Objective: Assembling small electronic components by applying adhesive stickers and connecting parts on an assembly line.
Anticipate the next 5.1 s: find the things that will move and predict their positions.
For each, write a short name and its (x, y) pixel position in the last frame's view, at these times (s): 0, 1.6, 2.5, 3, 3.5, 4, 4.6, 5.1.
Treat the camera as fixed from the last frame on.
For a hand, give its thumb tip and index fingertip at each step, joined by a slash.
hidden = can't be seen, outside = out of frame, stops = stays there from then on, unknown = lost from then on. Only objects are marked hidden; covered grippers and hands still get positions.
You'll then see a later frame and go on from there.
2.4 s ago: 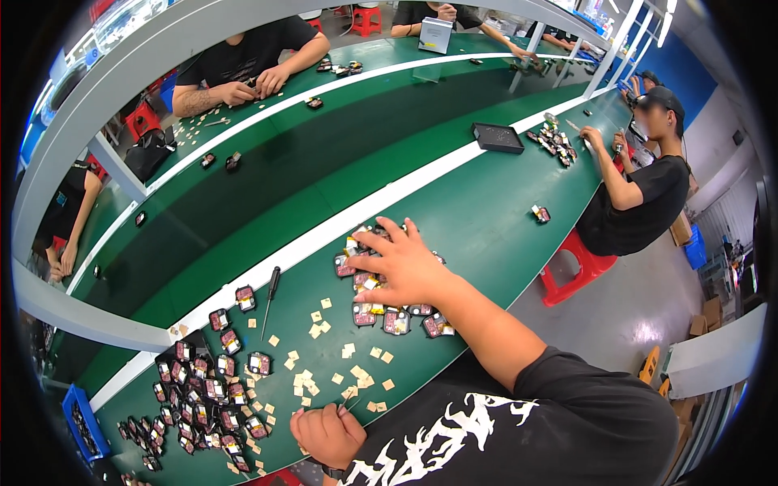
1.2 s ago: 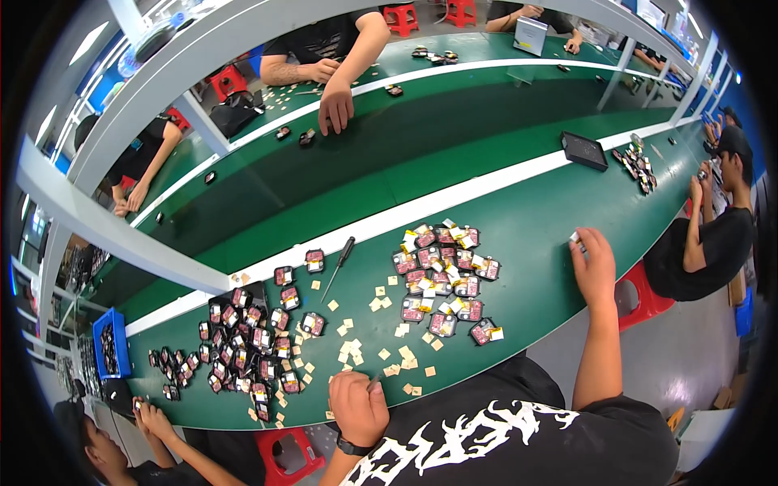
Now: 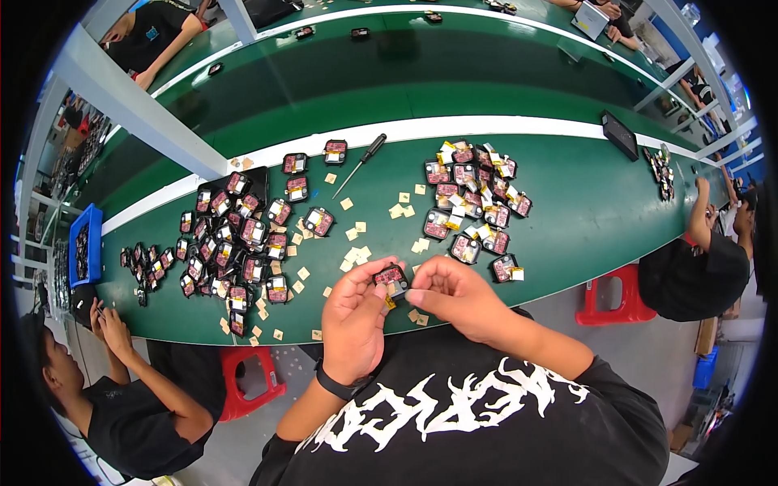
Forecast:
black module with red circuit board: (391, 281) (376, 293) (370, 298) (379, 298) (381, 296) (377, 300) (366, 298) (356, 298)
left hand: (384, 292)/(387, 259) (386, 304)/(387, 285) (374, 301)/(381, 276) (379, 308)/(385, 282) (379, 304)/(385, 281) (375, 308)/(385, 284) (376, 303)/(379, 278) (375, 299)/(372, 279)
right hand: (414, 296)/(421, 286) (406, 299)/(414, 296) (408, 292)/(420, 289) (403, 301)/(411, 296) (406, 301)/(416, 298) (402, 306)/(414, 298) (399, 319)/(401, 294) (398, 295)/(396, 290)

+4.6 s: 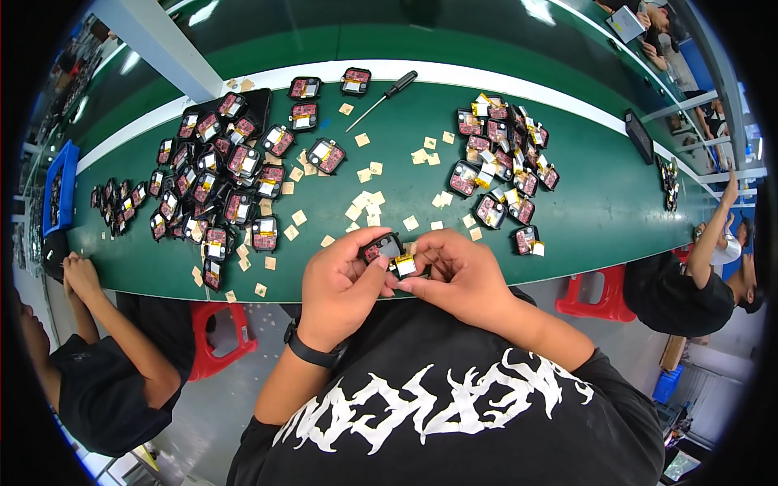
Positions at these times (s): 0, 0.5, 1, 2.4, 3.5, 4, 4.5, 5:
black module with red circuit board: (385, 253) (381, 250) (376, 245) (378, 244) (383, 268) (324, 243) (184, 217) hidden
left hand: (382, 260)/(387, 232) (381, 255)/(379, 232) (379, 251)/(376, 232) (371, 251)/(377, 223) (366, 277)/(385, 239) (310, 254)/(314, 232) (183, 224)/(168, 207) (191, 211)/(176, 194)
right hand: (407, 282)/(412, 252) (410, 253)/(407, 247) (397, 248)/(390, 242) (399, 243)/(401, 235) (461, 273)/(441, 275) (527, 255)/(510, 287) (528, 280)/(552, 237) (513, 261)/(537, 231)

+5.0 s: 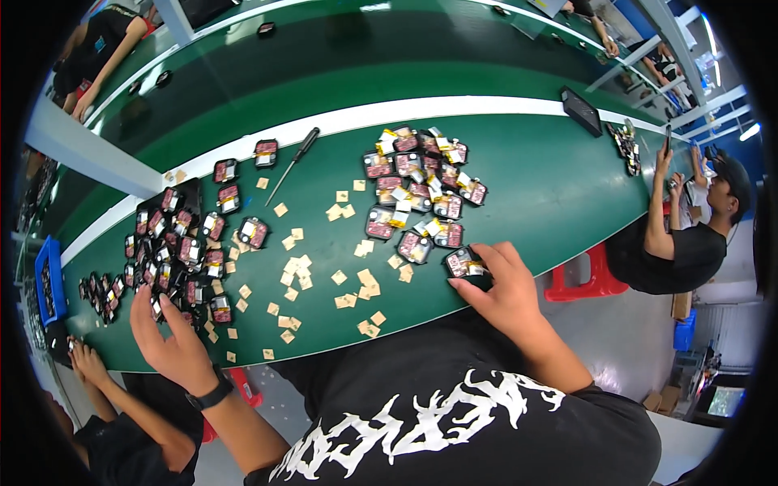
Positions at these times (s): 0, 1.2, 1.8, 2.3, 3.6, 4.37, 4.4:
black module with red circuit board: (463, 264) (365, 310) (365, 303) (363, 302) (354, 303) (348, 303) (348, 303)
left hand: (160, 300)/(145, 287) (366, 317)/(364, 287) (364, 311)/(364, 286) (363, 309)/(363, 286) (358, 308)/(362, 282) stops
right hand: (460, 283)/(478, 247) (399, 315)/(400, 325) (388, 312)/(396, 320) (396, 314)/(407, 318) (380, 307)/(379, 297) (367, 302)/(369, 305) (366, 301)/(369, 305)

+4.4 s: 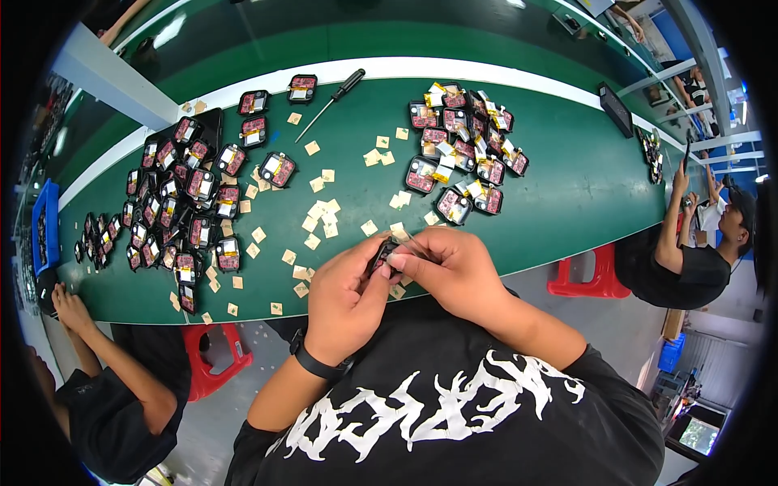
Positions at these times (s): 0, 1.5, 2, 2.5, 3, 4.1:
black module with red circuit board: (383, 256) (186, 249) (159, 250) hidden hidden hidden
black module with red circuit board: (489, 199) (489, 199) (491, 201) (509, 230) (363, 275) (372, 277)
thin metal tweezers: (419, 252) (515, 206) (521, 205) (484, 222) (427, 247) (402, 274)
left hand: (378, 268)/(387, 237) (190, 248)/(171, 233) (168, 242)/(154, 237) (166, 281)/(164, 267) (377, 282)/(366, 239) (383, 278)/(360, 259)
right hand: (395, 260)/(395, 264) (495, 218)/(513, 184) (496, 217)/(511, 200) (514, 250)/(525, 229) (426, 267)/(422, 250) (401, 284)/(413, 276)

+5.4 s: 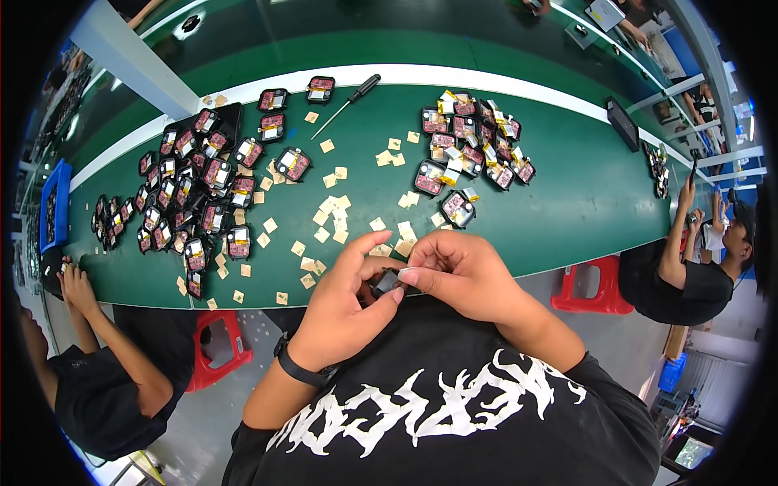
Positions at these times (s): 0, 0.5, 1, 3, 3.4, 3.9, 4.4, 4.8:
black module with red circuit board: (385, 283) (389, 270) (390, 264) (356, 272) (220, 243) (159, 209) hidden hidden
black module with red circuit board: (457, 208) (457, 208) (457, 208) (465, 208) (463, 222) (464, 223) (415, 258) (390, 245)
thin metal tweezers: hidden hidden hidden hidden hidden hidden (442, 253) (490, 261)
left hand: (396, 293)/(385, 232) (390, 280)/(393, 240) (381, 278)/(394, 242) (359, 281)/(359, 239) (221, 248)/(208, 232) (158, 209)/(148, 204) (402, 286)/(400, 240) (390, 248)/(387, 229)
right hand: (405, 279)/(409, 272) (411, 270)/(416, 268) (403, 274)/(407, 271) (458, 230)/(475, 189) (459, 237)/(468, 200) (456, 240)/(465, 202) (420, 279)/(416, 233) (500, 217)/(473, 255)

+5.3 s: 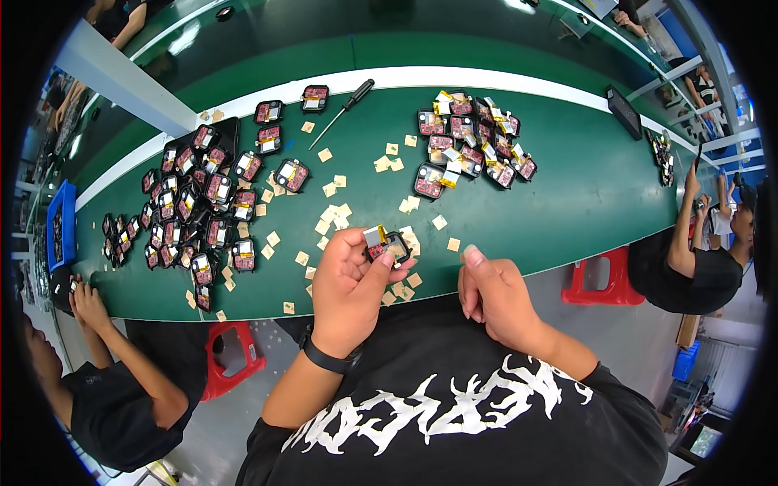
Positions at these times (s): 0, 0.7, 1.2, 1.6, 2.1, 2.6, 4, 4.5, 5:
black module with red circuit board: (388, 248) (389, 248) (393, 247) (394, 246) (391, 246) (389, 247) (388, 251) (383, 251) (335, 265)
thin metal tweezers: hidden hidden (413, 262) (423, 259) (424, 251) (428, 244) (429, 228) (416, 226) hidden
left hand: (390, 256)/(378, 231) (381, 262)/(384, 224) (384, 269)/(384, 224) (392, 263)/(389, 233) (386, 251)/(394, 231) (388, 250)/(392, 227) (388, 260)/(390, 240) (387, 261)/(392, 240) (341, 271)/(332, 251)
right hand: (469, 248)/(474, 307) (441, 274)/(432, 278) (415, 274)/(408, 284) (413, 269)/(414, 272) (420, 257)/(419, 249) (416, 258)/(416, 243) (399, 245)/(411, 239) (394, 250)/(405, 248) (458, 200)/(465, 195)

